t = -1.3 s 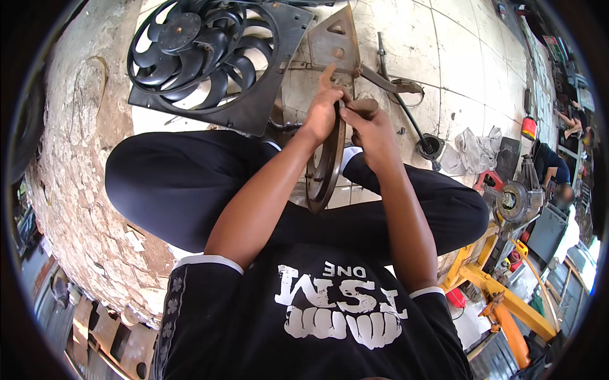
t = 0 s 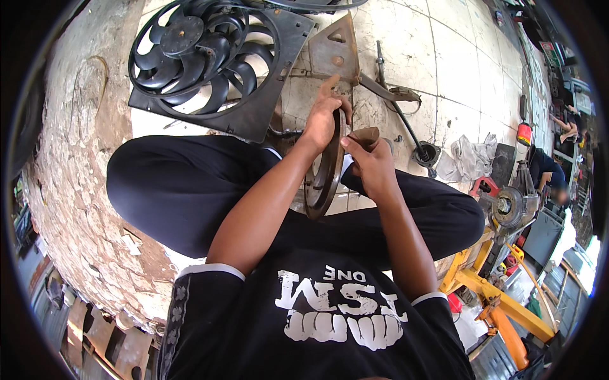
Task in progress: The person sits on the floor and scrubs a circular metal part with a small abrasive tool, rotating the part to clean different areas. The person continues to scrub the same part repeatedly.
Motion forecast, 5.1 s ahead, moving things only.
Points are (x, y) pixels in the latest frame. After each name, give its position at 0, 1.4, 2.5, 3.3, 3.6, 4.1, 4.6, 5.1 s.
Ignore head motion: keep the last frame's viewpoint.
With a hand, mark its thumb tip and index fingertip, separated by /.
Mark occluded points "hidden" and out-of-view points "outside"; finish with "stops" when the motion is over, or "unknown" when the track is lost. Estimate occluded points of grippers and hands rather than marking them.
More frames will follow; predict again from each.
rusty circular metal plate: (325, 160) (324, 164) (324, 159) (345, 162) stops
folded brown sandpaper: (363, 138) (358, 153) (392, 149) (400, 125) (398, 123) (395, 120) (398, 123) (395, 129)
left hand: (341, 102)/(343, 77) (345, 106)/(349, 81) (337, 107)/(351, 102) (382, 133)/(372, 127) (386, 134)/(371, 127) (382, 127)/(367, 124) (382, 126)/(373, 122) (378, 126)/(372, 124)
right hand: (345, 137)/(347, 140) (336, 158)/(343, 160) (390, 143)/(381, 153) (398, 126)/(401, 114) (403, 121)/(396, 115) (405, 124)/(395, 111) (400, 122)/(395, 114) (391, 121)/(389, 111)

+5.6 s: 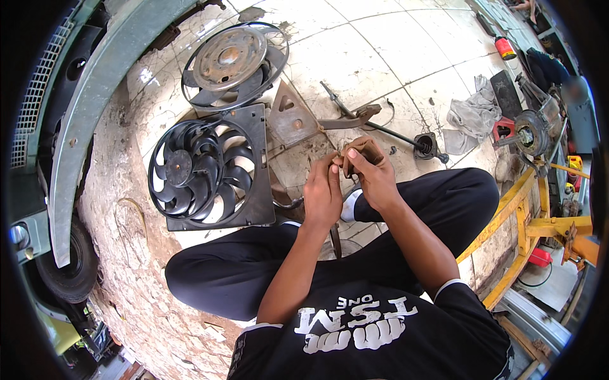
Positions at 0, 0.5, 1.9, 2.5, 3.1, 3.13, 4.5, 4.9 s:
folded brown sandpaper: (360, 154) (356, 167) (335, 184) (343, 194) (339, 187) (341, 193) (342, 194) (338, 187)
left hand: (334, 169)/(333, 157) (329, 171)/(315, 160) (308, 170)/(307, 168) (309, 174)/(309, 172) stops
right hand: (351, 152)/(349, 151) (341, 168)/(342, 167) (318, 192)/(324, 189) (323, 200)/(329, 197) stops

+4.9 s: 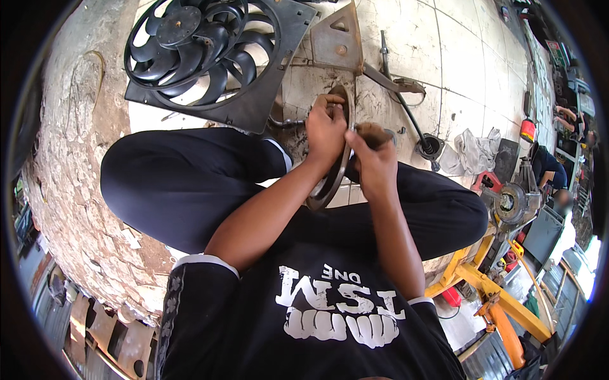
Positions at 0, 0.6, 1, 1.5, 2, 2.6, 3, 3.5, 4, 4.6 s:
rusty circular metal plate: (336, 152) (331, 149) (330, 150) (331, 151) (333, 152) (333, 152) (329, 151) (324, 147) (313, 144) (319, 136)
folded brown sandpaper: (369, 136) (357, 171) (354, 179) (363, 133) (363, 123) (364, 120) (360, 115) (348, 138) (367, 132) (358, 138)
left hand: (337, 107)/(337, 103) (331, 106)/(332, 103) (327, 106)/(328, 105) (326, 108)/(325, 107) (327, 111)/(326, 108) (330, 112)/(327, 109) (324, 112)/(324, 108) (320, 103)/(322, 98) (298, 87)/(309, 91) (319, 152)/(314, 120)
right hand: (348, 138)/(352, 142) (338, 162)/(345, 164) (333, 168)/(340, 173) (340, 131)/(346, 139) (340, 124)/(346, 133) (342, 122)/(348, 129) (339, 114)/(343, 120) (329, 125)/(336, 131) (357, 118)/(355, 120) (345, 134)/(342, 133)

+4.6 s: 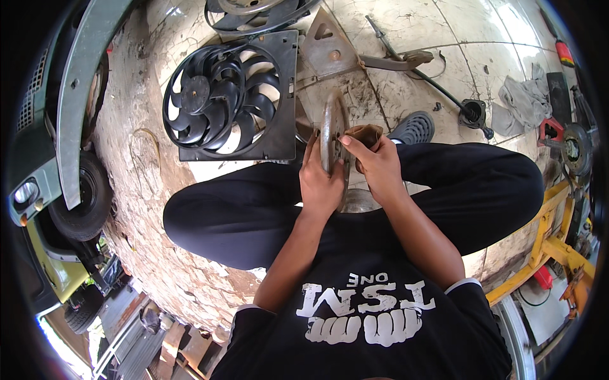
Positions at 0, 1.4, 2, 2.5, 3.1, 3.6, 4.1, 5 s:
rusty circular metal plate: (334, 147) (349, 137) (352, 138) (353, 140) (350, 140) (353, 144) (348, 149) (348, 143)
folded brown sandpaper: (364, 137) (396, 122) (383, 127) (385, 136) (383, 128) (386, 133) (387, 110) (375, 100)
left hand: (340, 161)/(325, 134) (357, 160)/(349, 127) (359, 161)/(357, 128) (359, 168)/(358, 133) (359, 173)/(356, 137) (360, 179)/(359, 139) (360, 177)/(359, 135) (357, 177)/(352, 139)
right hand: (346, 138)/(348, 137) (381, 117)/(376, 125) (365, 134)/(367, 135) (364, 135)/(365, 138) (362, 134)/(372, 138) (365, 133)/(376, 139) (367, 116)/(377, 121) (354, 103)/(362, 105)

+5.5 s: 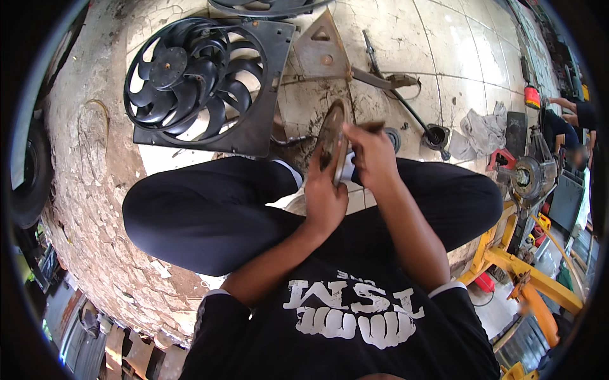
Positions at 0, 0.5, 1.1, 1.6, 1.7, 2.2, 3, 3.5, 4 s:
folded brown sandpaper: (367, 128) (361, 120) (367, 116) (366, 134) (367, 124) (367, 128) (373, 128) (375, 121) (370, 130)

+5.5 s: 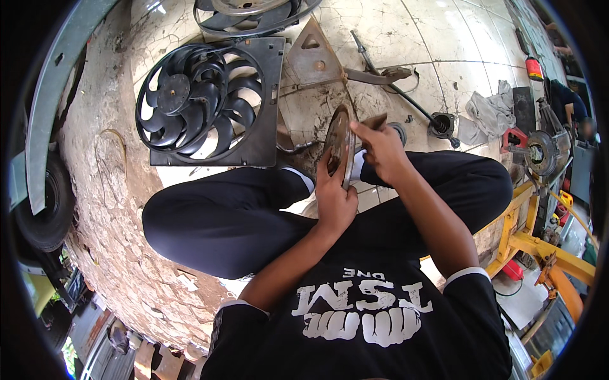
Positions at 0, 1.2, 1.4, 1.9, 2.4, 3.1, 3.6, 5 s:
rusty circular metal plate: (338, 154) (332, 145) (331, 145) (330, 148) (335, 147) (339, 138) (338, 140) (330, 143)
folded brown sandpaper: (372, 123) (404, 112) (407, 116) (416, 116) (412, 116) (371, 133) (359, 135) (341, 143)
left hand: (349, 185)/(349, 149) (333, 160)/(327, 133) (331, 159)/(326, 132) (333, 160)/(329, 135) (337, 161)/(331, 134) (343, 160)/(339, 131) (348, 160)/(345, 130) (356, 167)/(347, 148)
right hand: (356, 123)/(360, 129) (415, 99)/(394, 94) (414, 101)/(395, 96) (411, 112)/(397, 103) (397, 116)/(384, 106) (364, 132)/(365, 125) (365, 144)/(350, 124) (357, 157)/(349, 117)

